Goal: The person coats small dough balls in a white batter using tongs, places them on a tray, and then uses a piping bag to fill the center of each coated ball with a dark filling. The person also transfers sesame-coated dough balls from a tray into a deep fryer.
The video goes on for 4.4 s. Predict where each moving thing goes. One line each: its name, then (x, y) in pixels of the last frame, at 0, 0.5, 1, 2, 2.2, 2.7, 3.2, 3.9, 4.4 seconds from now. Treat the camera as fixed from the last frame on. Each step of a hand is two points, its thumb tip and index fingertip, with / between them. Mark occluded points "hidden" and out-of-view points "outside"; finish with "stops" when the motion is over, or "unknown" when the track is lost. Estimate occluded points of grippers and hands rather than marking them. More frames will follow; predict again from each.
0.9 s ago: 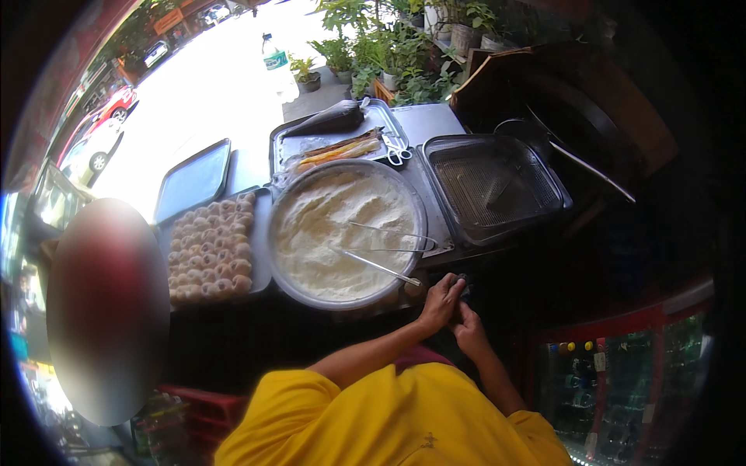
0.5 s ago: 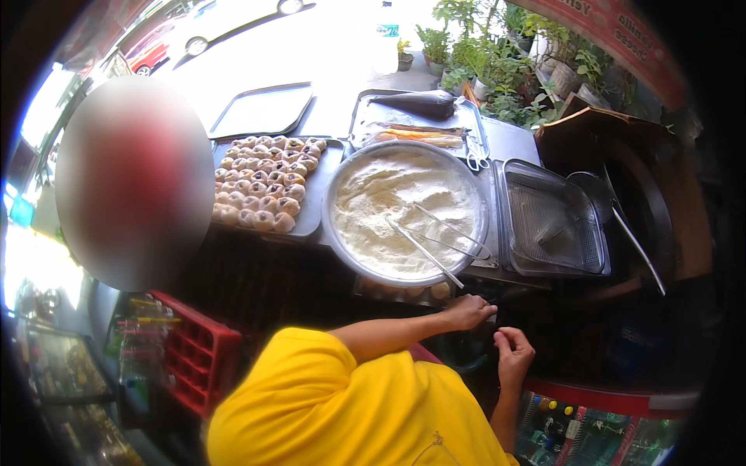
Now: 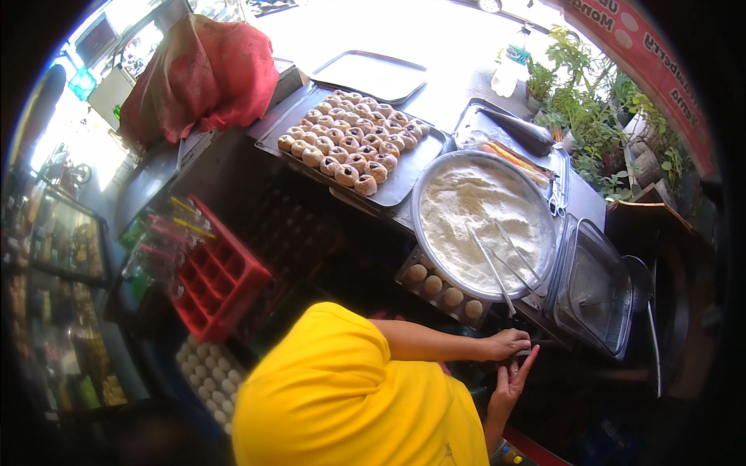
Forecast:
metal tray of sesame-coated dough balls: (444, 290) (444, 290) (444, 290) (444, 290) (444, 290) (444, 290) (451, 283) (462, 274) (445, 309)
left hand: (530, 342)/(527, 348) (527, 370)/(534, 353) (509, 359)/(493, 350) (496, 368)/(501, 346) (512, 354)/(512, 360) (387, 275)/(387, 282) (414, 246)/(413, 255) (423, 248)/(425, 259) (395, 315)/(398, 323)
right hand: (505, 366)/(534, 346) (544, 394)/(561, 364) (535, 404)/(555, 381) (510, 355)/(522, 338) (532, 338)/(537, 329) (518, 336)/(530, 323) (502, 308)/(498, 308) (504, 303)/(507, 301) (494, 343)/(487, 346)

